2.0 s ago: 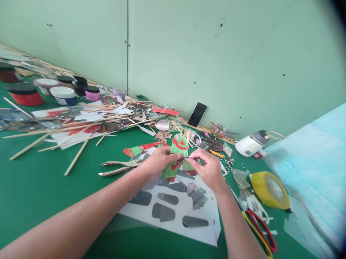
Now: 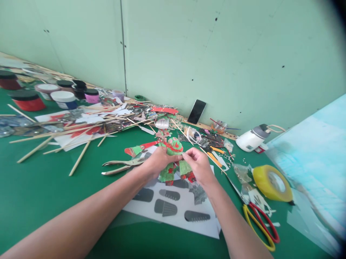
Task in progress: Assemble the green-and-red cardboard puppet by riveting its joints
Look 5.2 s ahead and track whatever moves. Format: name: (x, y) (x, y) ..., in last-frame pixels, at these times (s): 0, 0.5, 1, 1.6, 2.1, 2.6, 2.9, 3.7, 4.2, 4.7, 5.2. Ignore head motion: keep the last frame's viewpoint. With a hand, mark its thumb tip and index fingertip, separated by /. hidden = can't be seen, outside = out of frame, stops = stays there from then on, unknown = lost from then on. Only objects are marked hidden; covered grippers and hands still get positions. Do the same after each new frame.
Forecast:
green puppet leg with red foot: (189, 176) (189, 176) (186, 175) (184, 176) (184, 176) (185, 178) (185, 180) (187, 177) (186, 178) stops
left hand: (186, 157)/(180, 159) (186, 156)/(181, 159) (186, 154)/(178, 158) (185, 156)/(176, 159) (183, 158)/(173, 158) (184, 159)/(178, 158) (185, 160)/(180, 159) (184, 159)/(181, 158) (184, 160)/(181, 160) (180, 162)/(179, 163) (181, 159)/(178, 162)
right hand: (184, 154)/(185, 159) (184, 153)/(185, 158) (184, 153)/(185, 157) (182, 154)/(184, 159) (182, 154)/(184, 158) (183, 157)/(187, 154) (183, 158)/(187, 156) (185, 153)/(185, 153) (183, 157)/(183, 151) stops

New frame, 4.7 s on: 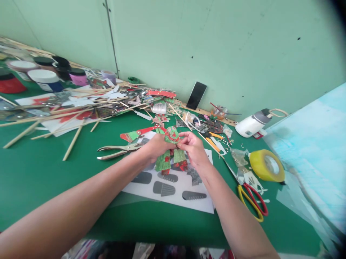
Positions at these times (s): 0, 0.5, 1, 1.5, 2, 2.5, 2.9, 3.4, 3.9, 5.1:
green-and-red puppet skirt section: (170, 151) (171, 148) (170, 146) (171, 145) (171, 150) (169, 155) (168, 156) (170, 166) (174, 168) (143, 127)
puppet torso with head and red arms: (152, 129) (152, 129) (152, 129) (152, 129) (152, 129) (152, 129) (152, 129) (152, 129) (152, 129) (166, 132)
green puppet leg with red foot: (181, 165) (182, 163) (181, 160) (182, 158) (177, 166) (174, 175) (174, 175) (177, 181) (182, 185) (158, 138)
left hand: (178, 147)/(176, 148) (178, 144)/(175, 147) (181, 139)/(178, 139) (177, 132)/(176, 134) (179, 135)/(175, 138) (180, 145)/(178, 142) (178, 137)/(174, 142) (175, 145)/(175, 151) (177, 148)/(179, 149) (139, 105)/(136, 105)
right hand: (178, 144)/(180, 136) (178, 142)/(179, 135) (183, 136)/(182, 134) (222, 131)/(221, 133) (232, 150)/(227, 150) (229, 152)/(226, 152) (225, 142)/(223, 144) (179, 145)/(178, 145) (180, 146)/(182, 145) (174, 137)/(175, 141)

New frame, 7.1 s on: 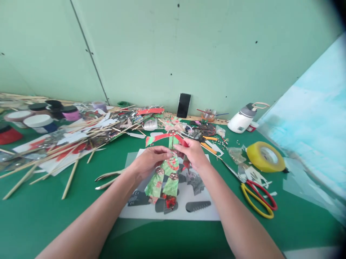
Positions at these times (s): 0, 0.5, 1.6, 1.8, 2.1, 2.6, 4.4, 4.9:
green-and-red puppet skirt section: (165, 178) (173, 171) (155, 178) (154, 183) (154, 183) (156, 182) hidden (150, 188)
puppet torso with head and red arms: (173, 138) (186, 128) (184, 130) (179, 135) (175, 142) (175, 145) hidden (153, 147)
metal pliers: (108, 179) (108, 179) (108, 179) (108, 179) (108, 179) (108, 179) (104, 174) (188, 167)
green puppet leg with red foot: (170, 201) (176, 189) (178, 201) stops
left hand: (173, 155)/(171, 154) (175, 156)/(175, 157) (169, 158)/(167, 159) (165, 161)/(165, 161) (164, 159)/(163, 160) (164, 154)/(167, 156) unknown
right hand: (175, 146)/(182, 149) (184, 141)/(194, 149) (184, 141)/(190, 148) (180, 144)/(186, 150) (177, 148)/(182, 150) (176, 150)/(180, 152) (106, 182)/(88, 181) (186, 170)/(189, 167)

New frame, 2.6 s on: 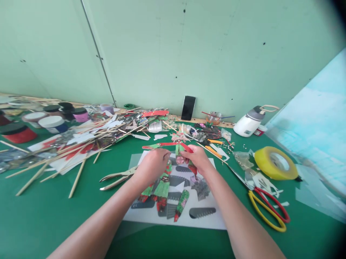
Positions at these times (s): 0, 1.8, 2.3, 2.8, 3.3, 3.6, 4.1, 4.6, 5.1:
green-and-red puppet skirt section: (160, 184) hidden (154, 191) (156, 189) (155, 192) (154, 193) stops
puppet torso with head and red arms: (180, 147) hidden (165, 147) (163, 146) (163, 149) (162, 151) (160, 150) (161, 148) (169, 149)
metal pliers: (119, 178) (111, 174) (194, 169) (194, 165) (195, 166) (195, 166) (192, 166) (195, 169) (194, 171)
right hand: (180, 152)/(185, 154) (111, 182)/(94, 181) (191, 173)/(194, 171) (193, 170)/(193, 164) (192, 171)/(194, 166) (192, 171)/(192, 167) (189, 175)/(187, 167) (197, 165)/(195, 172) (195, 167)/(193, 165)

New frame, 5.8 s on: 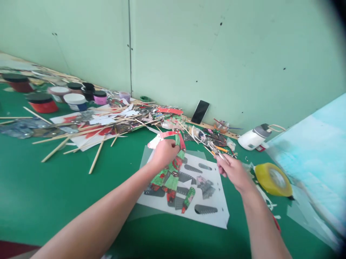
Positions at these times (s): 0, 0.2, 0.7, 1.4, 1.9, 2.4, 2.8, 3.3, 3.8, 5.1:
metal pliers: (217, 153) (184, 162) (208, 153) (194, 164) (192, 165) (191, 164) (190, 164) (191, 163) (190, 162) (188, 157)
left hand: (179, 149)/(172, 152) (182, 150)/(178, 153) (186, 149)/(186, 152) (187, 149)/(186, 152) (187, 149)/(186, 152) (183, 149)/(184, 152) (182, 150)/(182, 153) (184, 150)/(185, 154) (185, 150)/(185, 155) (197, 150)/(202, 160)
right hand: (214, 157)/(213, 160) (192, 165)/(185, 170) (208, 151)/(203, 156) (196, 172)/(198, 181) (194, 172)/(193, 176) (192, 171)/(197, 181) (192, 171)/(196, 181) (191, 170)/(189, 175) (191, 168)/(189, 174) (195, 158)/(190, 170)

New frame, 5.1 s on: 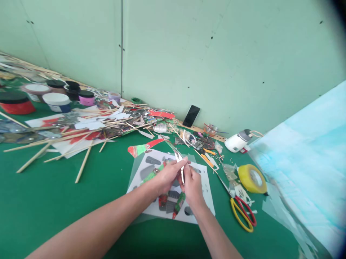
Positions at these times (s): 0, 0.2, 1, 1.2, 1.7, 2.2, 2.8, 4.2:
puppet torso with head and red arms: (169, 142) (165, 145) (172, 146) (174, 147) (176, 146) (176, 149) (175, 147) (171, 142)
metal pliers: (181, 164) (176, 165) (179, 167) (181, 171) (183, 167) (184, 172) (187, 169) (185, 165)
left hand: (189, 158)/(193, 166) (186, 159)/(191, 168) (187, 167)/(189, 176) (189, 165)/(184, 181) (180, 149)/(181, 164) (179, 157)/(178, 159) (182, 155)/(174, 158) (180, 150)/(172, 154)
right hand: (187, 164)/(181, 176) (181, 167)/(176, 178) (182, 170)/(179, 174) (181, 177)/(178, 176) (180, 163)/(180, 173) (180, 175)/(184, 183) (186, 171)/(180, 176) (181, 167)/(186, 174)

